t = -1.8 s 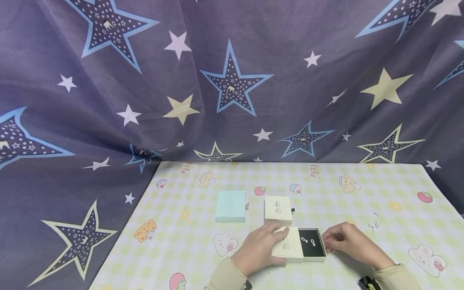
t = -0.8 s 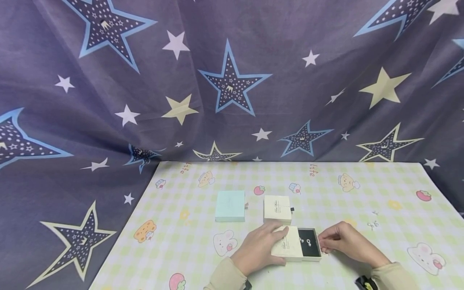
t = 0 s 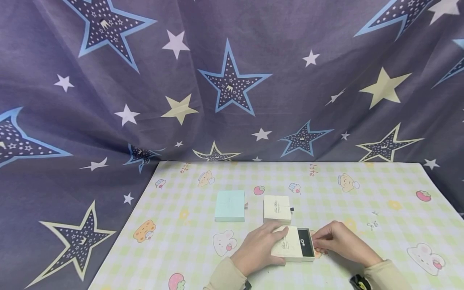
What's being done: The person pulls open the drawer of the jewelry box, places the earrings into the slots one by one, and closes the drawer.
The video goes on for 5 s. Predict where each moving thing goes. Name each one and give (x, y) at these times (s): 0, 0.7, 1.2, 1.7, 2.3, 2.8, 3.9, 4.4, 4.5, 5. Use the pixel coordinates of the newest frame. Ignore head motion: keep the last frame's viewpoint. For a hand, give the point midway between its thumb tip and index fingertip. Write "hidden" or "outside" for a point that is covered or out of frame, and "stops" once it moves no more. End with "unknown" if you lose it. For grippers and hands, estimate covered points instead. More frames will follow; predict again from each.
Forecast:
cream jewelry box with drawer: (291, 244) (288, 244) (287, 244) (288, 244) (288, 243) (288, 243) (315, 234) (332, 218) (332, 216) (331, 210)
right hand: (303, 243) (295, 242) (291, 244) (290, 230) (281, 239) (282, 239) (304, 235) (318, 218) (319, 216) (322, 210)

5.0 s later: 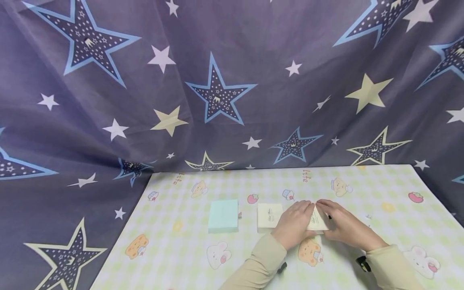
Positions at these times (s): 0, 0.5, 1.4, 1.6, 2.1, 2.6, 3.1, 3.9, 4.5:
cream jewelry box with drawer: (270, 217) (270, 217) (270, 217) (270, 217) (272, 217) (270, 217) (271, 217) (278, 240) (282, 256)
left hand: (307, 217) (306, 217) (301, 216) (292, 216) (268, 215) (263, 215) (265, 215) (273, 238) (276, 252)
right hand: (315, 216) (312, 216) (301, 212) (292, 212) (275, 214) (267, 216) (269, 216) (275, 238) (277, 252)

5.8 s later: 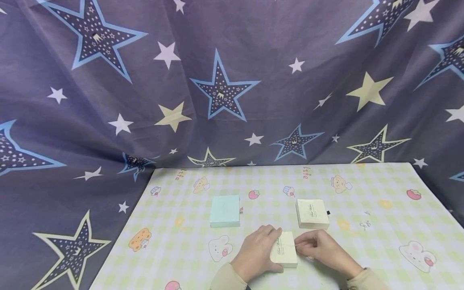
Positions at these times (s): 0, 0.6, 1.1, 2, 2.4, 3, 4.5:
cream jewelry box with drawer: (283, 249) (283, 249) (283, 249) (290, 249) (293, 249) stops
right hand: (288, 245) (289, 249) (290, 249) (307, 249) (312, 248) (318, 248) (330, 233)

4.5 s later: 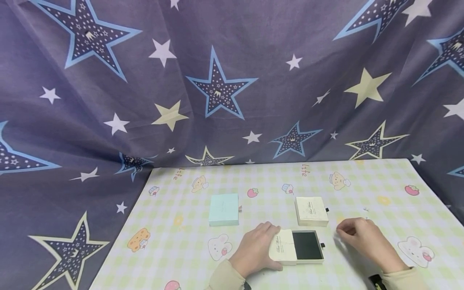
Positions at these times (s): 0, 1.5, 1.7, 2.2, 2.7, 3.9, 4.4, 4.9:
small silver earring: hidden (360, 224) (360, 224) (359, 225) (350, 227) (322, 228) (313, 233) (308, 238)
right hand: (329, 231) (352, 222) (352, 222) (352, 224) (344, 226) (317, 230) (307, 235) (302, 239)

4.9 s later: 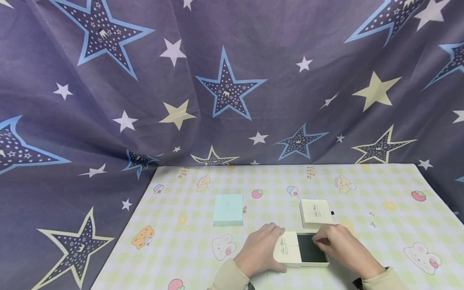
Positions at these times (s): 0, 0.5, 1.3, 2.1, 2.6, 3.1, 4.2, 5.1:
right hand: (307, 242) (304, 243) (302, 243) (305, 245) (316, 229) (342, 218) (357, 225) (360, 225)

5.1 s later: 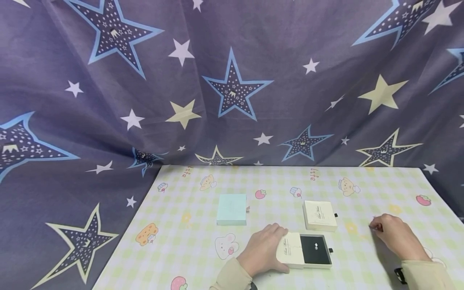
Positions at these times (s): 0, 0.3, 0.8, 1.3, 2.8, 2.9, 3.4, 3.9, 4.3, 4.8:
small silver earring: (370, 226) (370, 223) (361, 220) (347, 220) (313, 241) (311, 241) (306, 242) stops
right hand: (364, 228) (365, 225) (354, 221) (340, 221) (305, 241) (303, 243) (298, 245) (297, 246) (296, 245) (296, 242)

